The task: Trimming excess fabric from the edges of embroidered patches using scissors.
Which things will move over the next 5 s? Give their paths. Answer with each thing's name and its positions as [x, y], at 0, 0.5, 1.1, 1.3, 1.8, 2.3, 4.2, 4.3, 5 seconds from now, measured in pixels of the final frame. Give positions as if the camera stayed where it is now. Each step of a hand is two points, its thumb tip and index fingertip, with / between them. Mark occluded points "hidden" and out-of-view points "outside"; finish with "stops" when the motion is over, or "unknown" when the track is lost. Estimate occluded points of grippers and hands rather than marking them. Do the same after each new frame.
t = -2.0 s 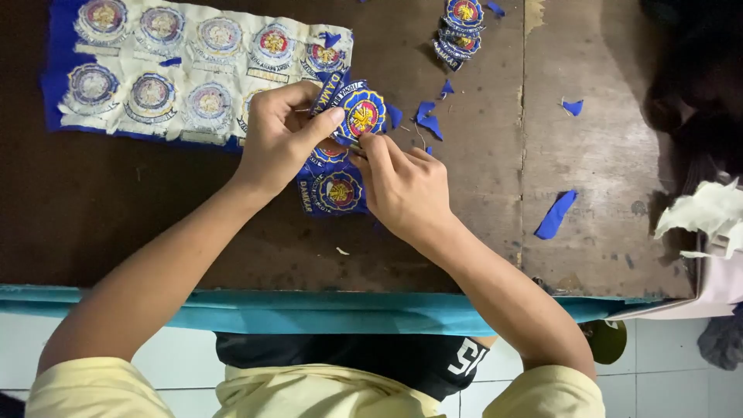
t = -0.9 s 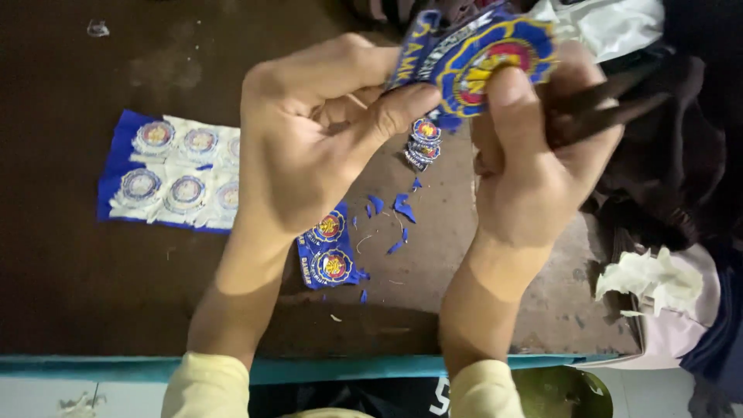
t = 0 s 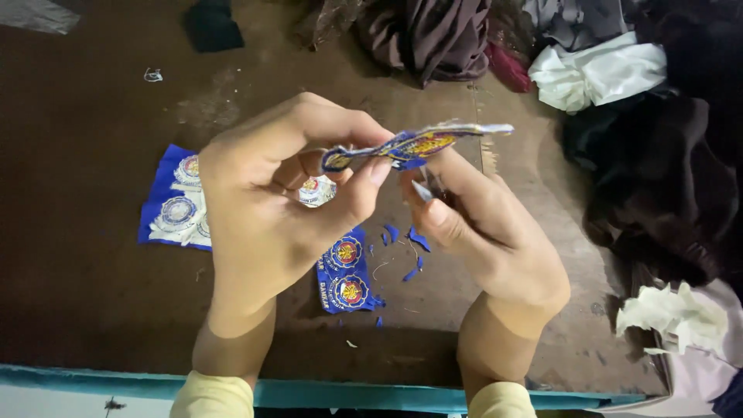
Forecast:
blue and yellow embroidered patch: [414, 146] [434, 183] [426, 172] [419, 167] [423, 167] [422, 170] [428, 117] [415, 113] [416, 108]
dark metal thread snips: [432, 193] [424, 198] [422, 193] [431, 189] [427, 194] [419, 189] hidden hidden [528, 180]
left hand: [386, 153]/[385, 143] [395, 174]/[405, 170] [392, 172]/[398, 166] [386, 166]/[392, 159] [395, 165]/[397, 158] [384, 166]/[397, 160] [410, 153]/[384, 143] [404, 153]/[376, 144] [410, 147]/[382, 135]
right hand: [426, 204]/[386, 171] [432, 207]/[425, 234] [429, 205]/[433, 241] [441, 197]/[415, 225] [436, 202]/[431, 238] [433, 200]/[410, 221] unknown

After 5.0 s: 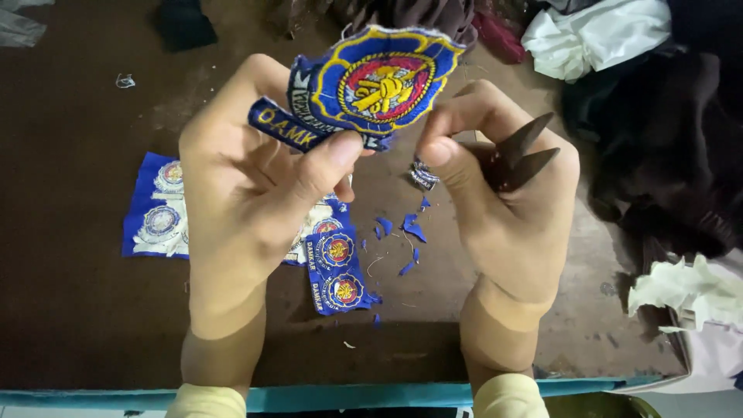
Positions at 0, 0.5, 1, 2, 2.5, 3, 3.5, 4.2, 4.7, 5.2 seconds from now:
blue and yellow embroidered patch: [363, 91] [381, 141] [333, 78] [364, 109] [312, 87] [353, 108] [275, 70] [416, 112] [384, 104] [385, 117]
dark metal thread snips: [506, 164] [496, 179] [405, 156] [413, 152] [463, 141] [407, 162] [469, 152] [547, 162] [490, 211] [397, 181]
left hand: [359, 138]/[330, 126] [382, 168]/[373, 135] [362, 136]/[362, 110] [367, 135]/[366, 115] [339, 134]/[331, 102] [358, 141]/[358, 134] [320, 130]/[324, 110] [366, 156]/[377, 135] [345, 138]/[332, 143] [355, 156]/[332, 167]
right hand: [422, 131]/[429, 150] [405, 145]/[416, 148] [400, 164]/[401, 171] [414, 158]/[414, 170] [464, 150]/[458, 151] [411, 169]/[401, 175] [473, 163]/[457, 182] [462, 138]/[462, 131] [410, 202]/[472, 185] [390, 171]/[428, 168]

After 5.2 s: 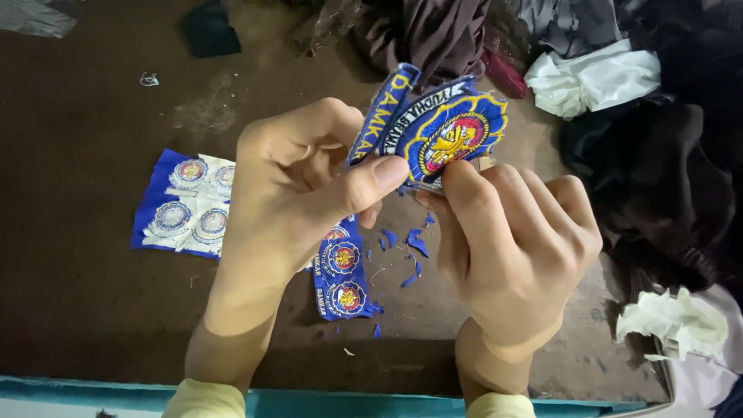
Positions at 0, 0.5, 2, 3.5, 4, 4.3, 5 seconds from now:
blue and yellow embroidered patch: [434, 135] [429, 142] [417, 143] [447, 153] [444, 159] [445, 165] [441, 156]
dark metal thread snips: [432, 192] [424, 199] [417, 205] [437, 192] stops
left hand: [405, 165]/[382, 174] [399, 175]/[378, 191] [399, 177]/[375, 193] [406, 162]/[401, 150] [405, 158]/[409, 147] [403, 159]/[413, 152] [404, 152]/[407, 142]
right hand: [429, 182]/[459, 182] [440, 186]/[446, 185] [422, 207]/[435, 188] [438, 206]/[423, 197] [438, 211]/[418, 192] [439, 206]/[418, 192] [440, 203]/[429, 214]

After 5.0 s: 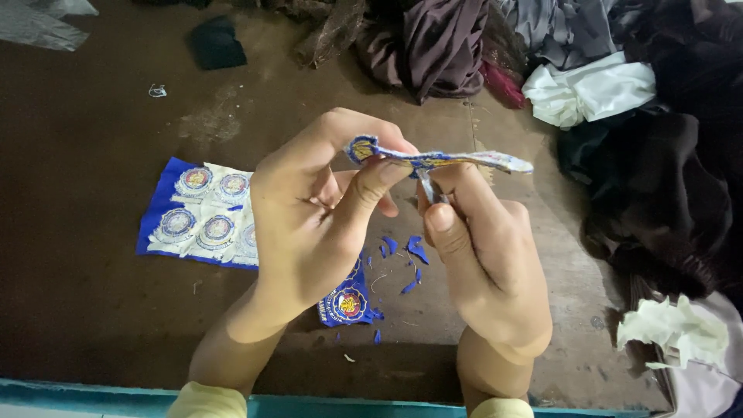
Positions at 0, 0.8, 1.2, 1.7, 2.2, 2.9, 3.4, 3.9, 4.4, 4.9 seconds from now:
blue and yellow embroidered patch: [435, 160] [462, 136] [452, 151] [416, 166] [394, 183] [385, 189] [389, 193] [389, 200] stops
dark metal thread snips: [433, 192] [575, 178] [577, 168] [536, 188] [505, 200] [442, 198] stops
left hand: [400, 157]/[403, 148] [427, 173]/[411, 115] [420, 171]/[421, 133] [399, 166]/[404, 128] [403, 172]/[403, 156] [400, 163]/[403, 150] [404, 158]/[410, 158] [411, 170]/[416, 178] stops
right hand: [435, 206]/[426, 217] [518, 154]/[522, 137] [527, 151]/[507, 162] [483, 174]/[476, 189] [450, 202]/[456, 198] [438, 210]/[435, 199] [438, 204]/[437, 196] [442, 206]/[444, 217] stops

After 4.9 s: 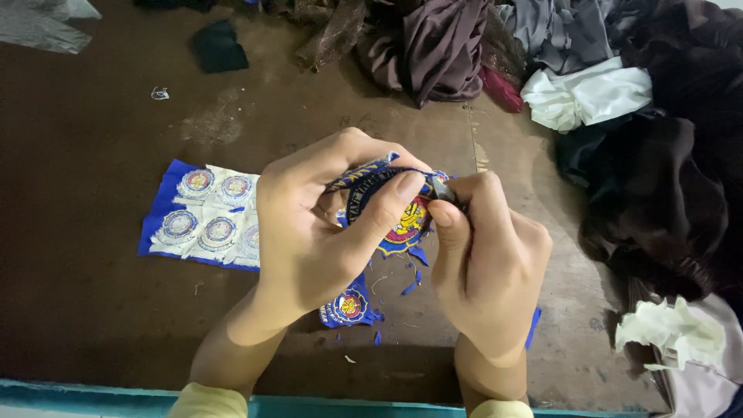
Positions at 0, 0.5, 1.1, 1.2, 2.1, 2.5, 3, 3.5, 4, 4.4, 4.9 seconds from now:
blue and yellow embroidered patch: [392, 207] [396, 192] [395, 203] [394, 204] [404, 200] [417, 205] [400, 188] [413, 189] [422, 171] [418, 165] [429, 167]
dark metal thread snips: [447, 195] [481, 240] [457, 199] [456, 201] [466, 192] [533, 227] [482, 200] [488, 223] [455, 193] [436, 188] [441, 183]
left hand: [413, 171]/[419, 176] [402, 155]/[408, 157] [418, 167]/[424, 172] [419, 169]/[425, 172] [413, 164]/[421, 165] [436, 181]/[431, 174] [409, 160]/[418, 161] [417, 158]/[417, 149] [409, 165]/[412, 156] [401, 149]/[407, 144] [407, 161]/[415, 154]
right hand: [445, 203]/[448, 217] [456, 225]/[473, 214] [433, 198]/[452, 217] [432, 198]/[450, 220] [447, 198]/[465, 205] [451, 183]/[462, 186] [441, 192]/[472, 159] [469, 226]/[489, 206] [436, 198]/[445, 176] [421, 192]/[441, 169] [434, 190]/[447, 169]

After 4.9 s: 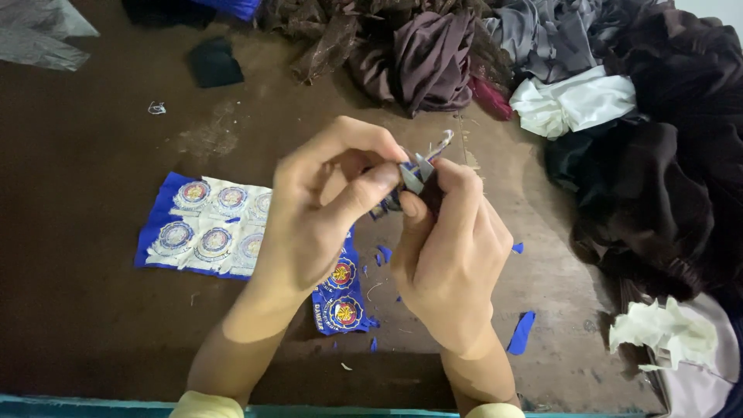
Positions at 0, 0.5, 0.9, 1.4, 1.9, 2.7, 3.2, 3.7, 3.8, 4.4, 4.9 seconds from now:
blue and yellow embroidered patch: [412, 172] [417, 176] [416, 179] [415, 182] [413, 185] [409, 182] [370, 188] [374, 203] [374, 205] [379, 203] [377, 200]
dark metal thread snips: [425, 187] [429, 185] [430, 186] [429, 186] [431, 188] [530, 198] [465, 179] [429, 188] stops
left hand: [391, 167]/[399, 160] [401, 175]/[407, 163] [405, 177]/[410, 164] [405, 177]/[409, 164] [402, 176]/[406, 164] [379, 164]/[386, 136] [399, 174]/[398, 167] [404, 188]/[399, 182] [405, 188]/[401, 183] [405, 182]/[412, 176] [403, 178]/[410, 172]
right hand: [418, 194]/[431, 174] [426, 192]/[435, 184] [436, 192]/[433, 187] [432, 194]/[432, 187] [435, 201]/[427, 189] [447, 169]/[478, 151] [451, 191]/[450, 166] [433, 197]/[422, 201] stops

